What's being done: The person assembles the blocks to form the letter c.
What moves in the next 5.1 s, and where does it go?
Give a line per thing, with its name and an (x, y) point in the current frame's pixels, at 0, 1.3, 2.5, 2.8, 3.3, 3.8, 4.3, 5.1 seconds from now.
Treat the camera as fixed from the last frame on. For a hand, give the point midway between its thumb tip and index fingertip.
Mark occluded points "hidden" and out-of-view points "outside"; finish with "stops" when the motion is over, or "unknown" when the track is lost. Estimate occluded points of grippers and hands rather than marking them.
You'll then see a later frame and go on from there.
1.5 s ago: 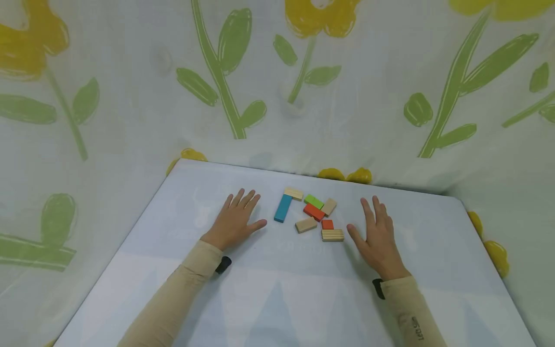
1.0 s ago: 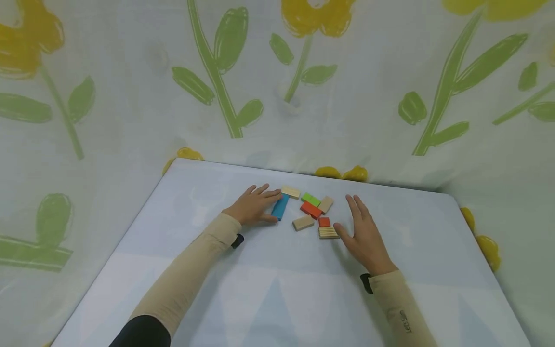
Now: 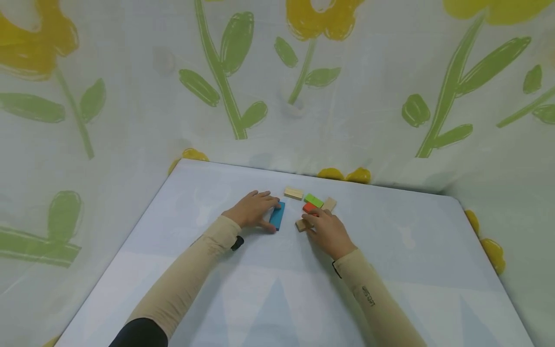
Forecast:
blue block: (277, 216) (248, 230) (250, 229) stops
plain wooden block: (303, 225) (294, 225) (275, 210) (271, 208) stops
left hand: (276, 221) (248, 234) (250, 233) stops
right hand: (303, 225) (292, 228) (273, 209) (269, 206) (264, 206) (262, 206) (261, 207) (272, 207)

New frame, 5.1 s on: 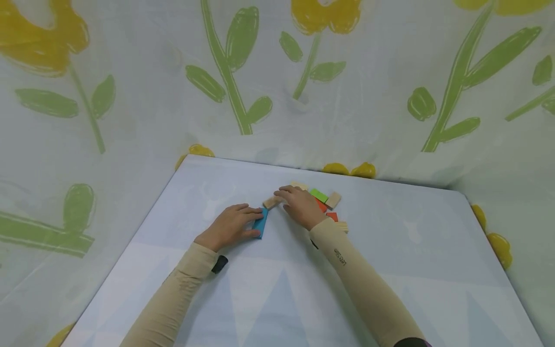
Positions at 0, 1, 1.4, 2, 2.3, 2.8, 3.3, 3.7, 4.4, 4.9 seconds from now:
striped wooden block: (341, 227) (341, 227) (341, 227) (336, 228) (335, 229) (335, 231) (331, 231) (319, 227) (290, 230) (274, 239)
left hand: (259, 226) (263, 215) (265, 215) unknown
right hand: (277, 201) (325, 213) (335, 224) (335, 233) (335, 234) (337, 235) (332, 236) (319, 232) (289, 234) (273, 243)

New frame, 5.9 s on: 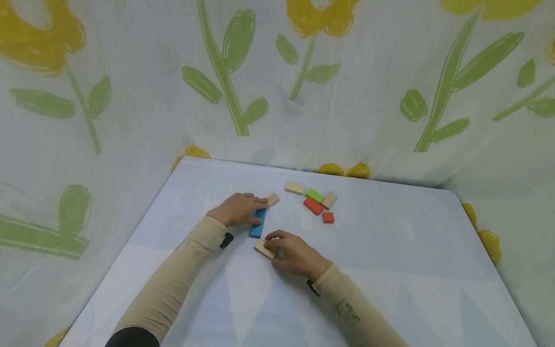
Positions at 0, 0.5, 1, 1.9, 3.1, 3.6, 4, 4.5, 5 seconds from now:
right hand: (266, 255) (262, 257) (261, 257) (271, 245) (312, 205) (310, 203) (308, 209) (304, 212) (301, 210)

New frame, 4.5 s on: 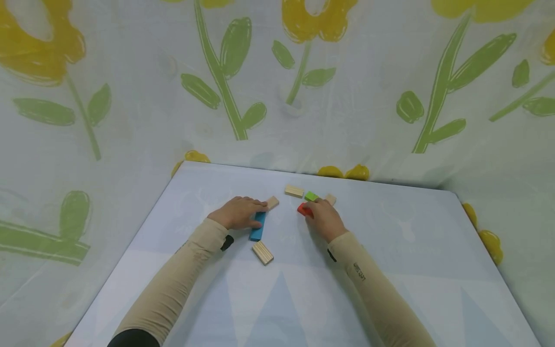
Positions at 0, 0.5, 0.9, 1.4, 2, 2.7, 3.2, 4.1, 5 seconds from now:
long red block: (305, 210) (302, 210) (297, 209) (291, 206) (288, 201) stops
right hand: (303, 214) (300, 213) (296, 210) (290, 206) (287, 202) (285, 200) (285, 199) (286, 198) (293, 184)

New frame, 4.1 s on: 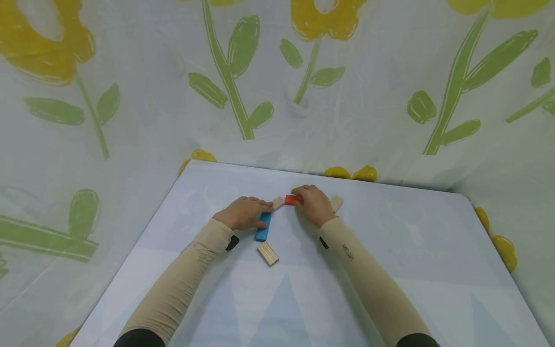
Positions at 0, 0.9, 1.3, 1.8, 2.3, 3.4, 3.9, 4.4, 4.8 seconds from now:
pale wooden block: (296, 188) (296, 188) (296, 188) (296, 190) (299, 189) (309, 181) (317, 178) (316, 186) (316, 193)
right hand: (292, 198) (299, 185) (294, 186) (293, 189) (297, 189) (307, 182) (313, 178) (313, 186) (314, 194)

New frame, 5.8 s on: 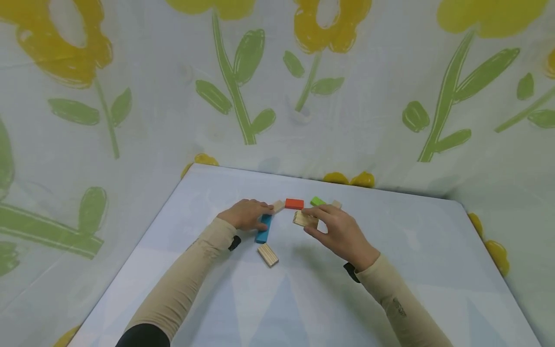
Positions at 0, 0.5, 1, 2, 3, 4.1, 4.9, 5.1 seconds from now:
pale wooden block: (305, 220) (303, 235) (297, 251) (293, 262) (289, 265) stops
right hand: (303, 224) (299, 239) (294, 255) (290, 266) (285, 268) (303, 239) (329, 209) (331, 206)

